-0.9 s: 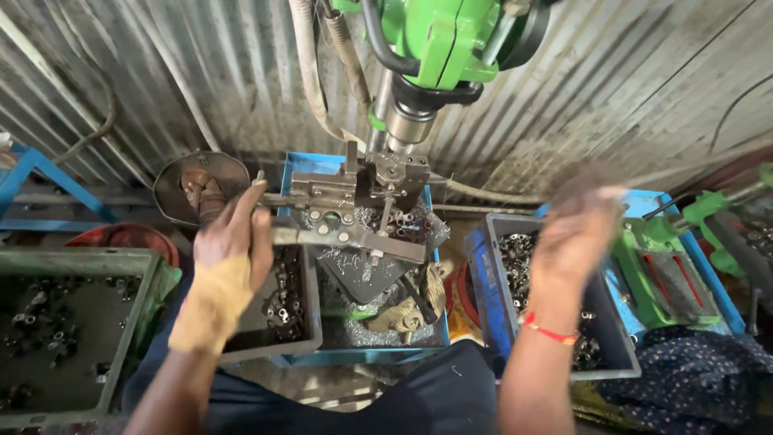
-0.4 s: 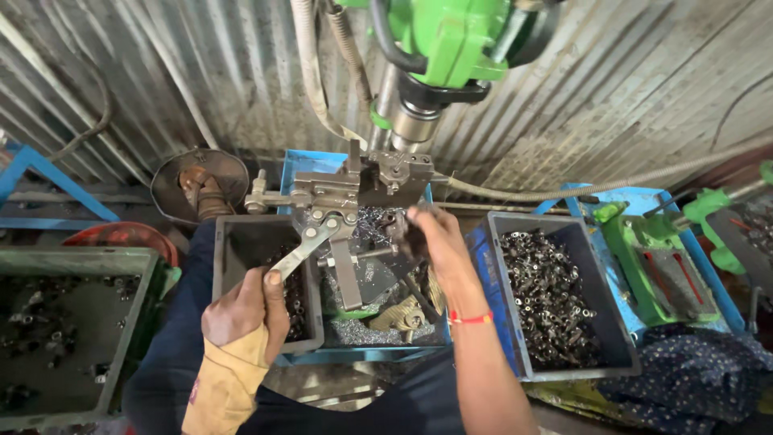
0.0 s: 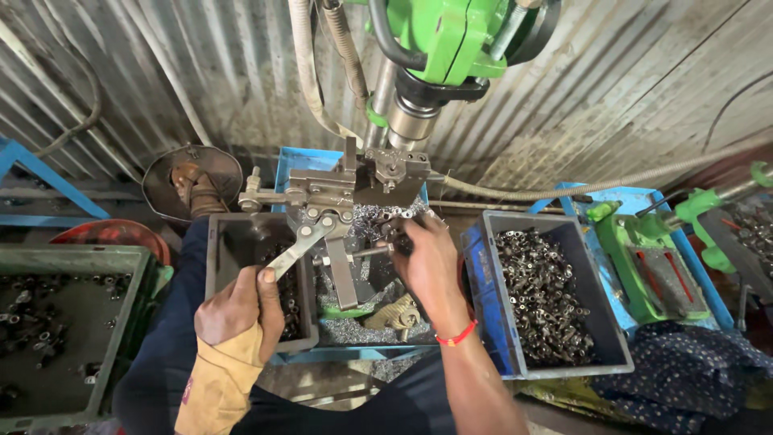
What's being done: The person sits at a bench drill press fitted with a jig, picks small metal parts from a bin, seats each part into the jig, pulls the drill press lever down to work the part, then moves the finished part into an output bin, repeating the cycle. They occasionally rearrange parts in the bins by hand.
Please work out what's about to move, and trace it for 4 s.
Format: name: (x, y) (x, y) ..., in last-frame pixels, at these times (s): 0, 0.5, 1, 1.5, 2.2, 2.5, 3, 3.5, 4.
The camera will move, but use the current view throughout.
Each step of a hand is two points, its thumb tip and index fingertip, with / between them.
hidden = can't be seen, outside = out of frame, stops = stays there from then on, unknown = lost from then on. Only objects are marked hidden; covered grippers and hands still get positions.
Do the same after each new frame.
steel jig clamp lever: (290, 256) (292, 255) (288, 253) (280, 236) (285, 221) (284, 220) (286, 221) (285, 220) (283, 247)
black spoked drill press feed handle: (541, 24) (541, 24) (541, 24) (541, 24) outside (618, 32) (621, 49) (594, 71) outside
small metal part: (394, 234) (378, 215) (376, 195) hidden hidden hidden hidden hidden hidden
left hand: (268, 273)/(266, 280) (268, 273)/(263, 289) (262, 267)/(260, 275) (255, 214)/(249, 184) (272, 185)/(266, 180) (271, 185)/(266, 182) (269, 182)/(263, 180) (270, 180)/(264, 176) (252, 250)/(250, 231)
right hand: (392, 246)/(394, 227) (384, 220)/(391, 207) (382, 202)/(387, 191) (412, 204)/(413, 188) outside outside/(765, 83) outside/(763, 124) outside/(699, 181) (467, 179)/(461, 176)

